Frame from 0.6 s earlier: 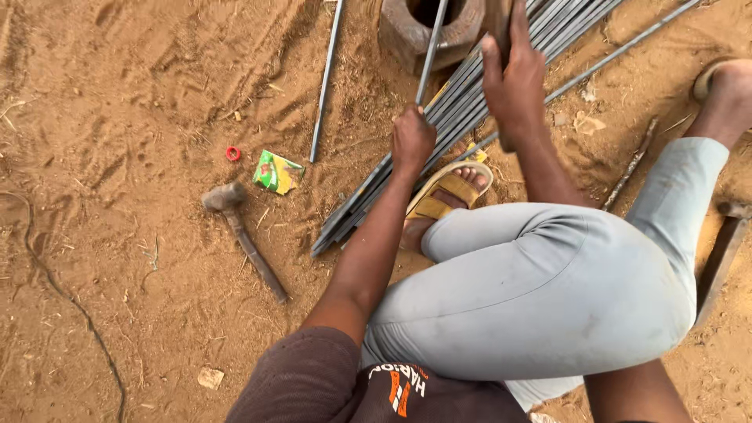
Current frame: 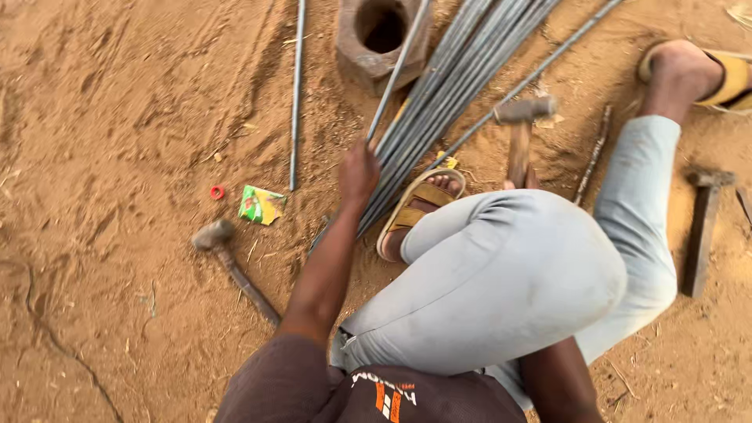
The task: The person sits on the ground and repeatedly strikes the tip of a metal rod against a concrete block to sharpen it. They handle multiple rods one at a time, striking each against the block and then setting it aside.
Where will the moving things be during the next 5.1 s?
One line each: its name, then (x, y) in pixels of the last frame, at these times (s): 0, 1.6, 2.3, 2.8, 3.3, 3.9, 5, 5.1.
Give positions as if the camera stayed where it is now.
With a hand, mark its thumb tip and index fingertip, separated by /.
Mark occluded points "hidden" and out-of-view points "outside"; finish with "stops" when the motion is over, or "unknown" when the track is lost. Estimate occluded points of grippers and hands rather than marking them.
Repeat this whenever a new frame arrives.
long gray metal rod: (297, 92) (296, 107) (297, 82) (386, 83) (379, 43) outside outside outside
hammer with light wooden handle: (521, 134) (542, 174) (543, 182) (542, 172) (542, 165) (544, 160) (570, 164) (566, 165)
left hand: (373, 149)/(367, 140) (297, 137)/(285, 136) (296, 74)/(287, 72) (381, 93)/(395, 93) (372, 111)/(389, 117) outside outside outside
right hand: (696, 11)/outside (549, 166)/(553, 160) (532, 209)/(533, 205) (628, 70)/(632, 67) (710, 27)/(714, 28) (706, 33)/(708, 35) (555, 142)/(551, 140) (521, 168)/(517, 166)

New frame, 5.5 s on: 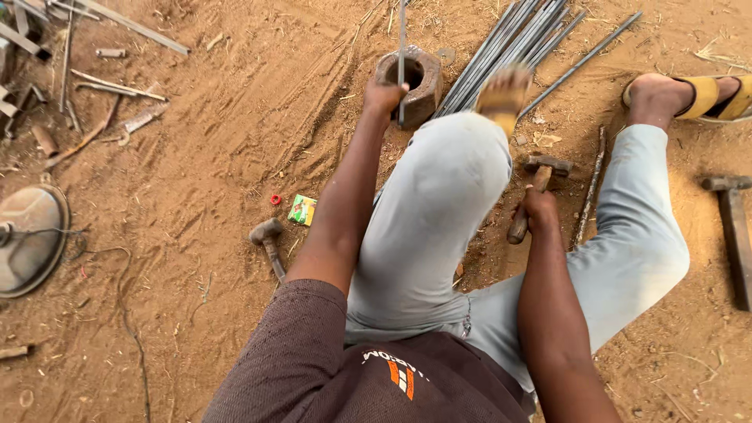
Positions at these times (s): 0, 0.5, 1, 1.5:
long gray metal rod: (402, 49) (398, 68) (397, 97) (393, 117)
left hand: (416, 83)/(407, 82) (405, 125)/(398, 129) (400, 136)/(409, 137) (396, 143)/(405, 143)

